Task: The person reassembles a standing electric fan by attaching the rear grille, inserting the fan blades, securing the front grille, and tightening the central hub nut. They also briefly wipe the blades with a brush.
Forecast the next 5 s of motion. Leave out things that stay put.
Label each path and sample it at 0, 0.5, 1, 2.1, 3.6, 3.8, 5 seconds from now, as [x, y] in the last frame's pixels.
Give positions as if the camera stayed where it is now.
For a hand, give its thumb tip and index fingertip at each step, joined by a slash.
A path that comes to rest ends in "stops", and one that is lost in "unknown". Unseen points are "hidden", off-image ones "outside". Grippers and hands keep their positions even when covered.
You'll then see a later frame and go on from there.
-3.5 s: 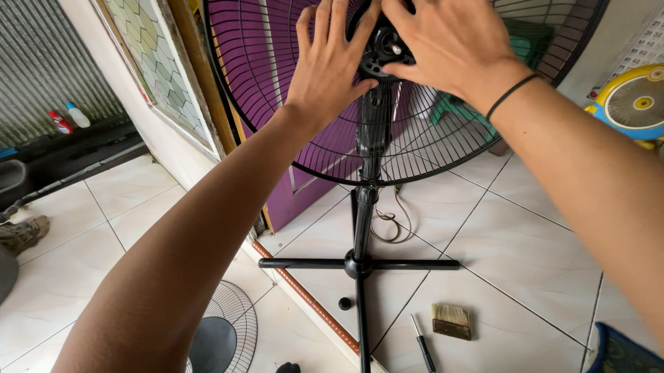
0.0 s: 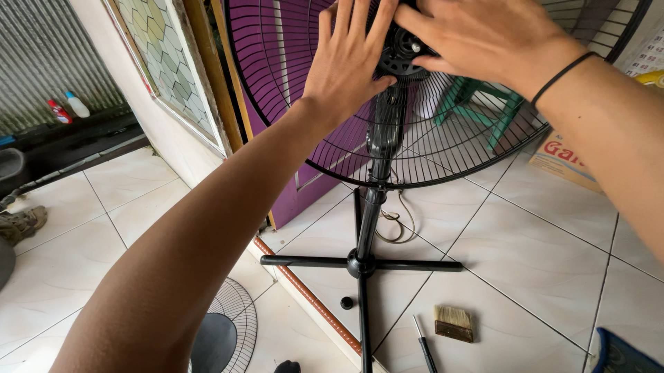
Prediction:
right hand: [418, 61]/[411, 2] [388, 47]/[428, 8] [416, 63]/outside [411, 66]/[410, 10] [407, 48]/[435, 35] [403, 62]/[434, 38] unknown

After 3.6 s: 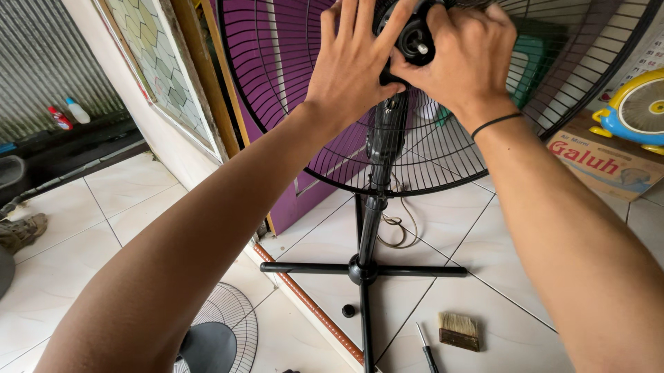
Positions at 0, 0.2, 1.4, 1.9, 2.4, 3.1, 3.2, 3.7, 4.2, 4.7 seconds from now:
black three-blade fan propeller: [178, 357] [178, 357] [178, 357] [178, 357] [178, 357] [178, 357] [178, 357] [178, 357] [178, 357] [160, 313]
right hand: [411, 50]/[439, 37] [406, 65]/[439, 41] unknown

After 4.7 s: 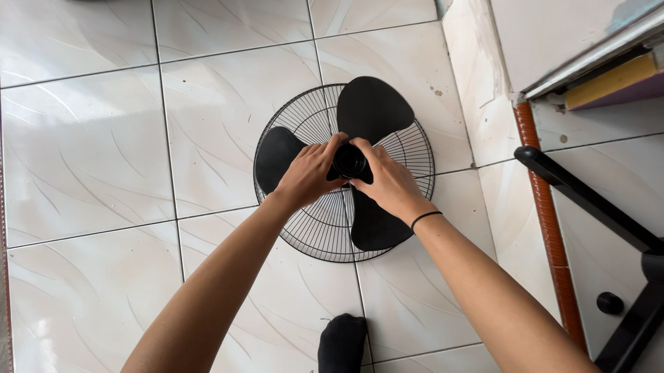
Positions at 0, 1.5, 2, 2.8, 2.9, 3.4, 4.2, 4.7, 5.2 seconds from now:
right hand: [351, 183]/[357, 143] outside unknown

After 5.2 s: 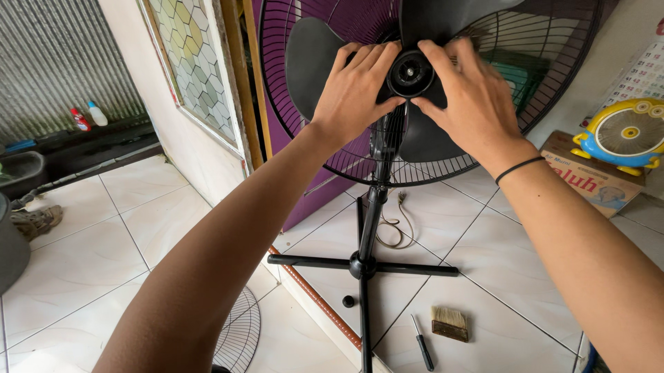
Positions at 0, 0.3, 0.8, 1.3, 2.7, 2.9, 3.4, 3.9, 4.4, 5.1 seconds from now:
black three-blade fan propeller: [410, 74] [409, 73] [400, 90] stops
small black blade cap nut: [349, 301] [349, 301] [349, 301] [349, 301] [349, 301] [349, 301] [349, 301] [349, 301] [352, 293] [350, 287]
left hand: [400, 103]/[395, 46] [399, 101]/[399, 27] [359, 91]/[338, 32] [276, 81]/[254, 51] [303, 116]/[277, 83] [319, 162]/[304, 134] [338, 236]/[340, 224] [339, 243]/[339, 234] [334, 246]/[334, 240] [338, 251]/[339, 245]
right hand: [418, 105]/[426, 45] [416, 113]/[429, 45] [404, 170]/[413, 143] [377, 197]/[394, 175] [389, 212]/[406, 185] [406, 231]/[413, 211] [409, 250]/[407, 245] [366, 278]/[369, 271] [356, 303]/[354, 286] [353, 295]/[350, 279]

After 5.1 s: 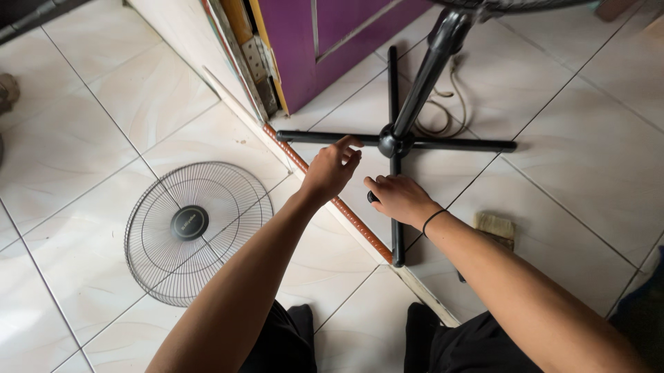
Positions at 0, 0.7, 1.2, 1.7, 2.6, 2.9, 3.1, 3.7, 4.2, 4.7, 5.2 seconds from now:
small black blade cap nut: [373, 196] [400, 173] outside outside outside outside outside outside outside outside outside
left hand: [359, 154]/[360, 146] [360, 131]/[371, 114] outside outside outside outside outside outside outside outside outside
right hand: [377, 204]/[374, 185] [394, 183]/[410, 167] outside outside outside outside outside outside outside outside outside

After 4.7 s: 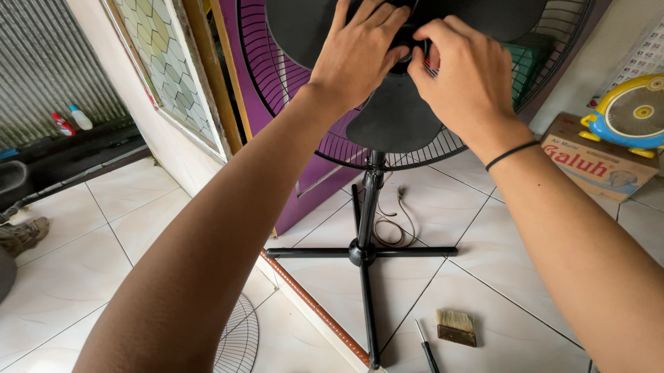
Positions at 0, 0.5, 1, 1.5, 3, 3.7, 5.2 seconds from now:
left hand: [402, 51]/[403, 10] [403, 50]/[403, 8] [402, 51]/[403, 8] [400, 51]/[403, 9] [402, 76]/[401, 5] stops
right hand: [413, 56]/[416, 44] [415, 52]/[418, 44] [410, 63]/[412, 42] [402, 69]/[412, 42] [413, 63]/[409, 50] [403, 61]/[419, 56] [395, 61]/[426, 55]

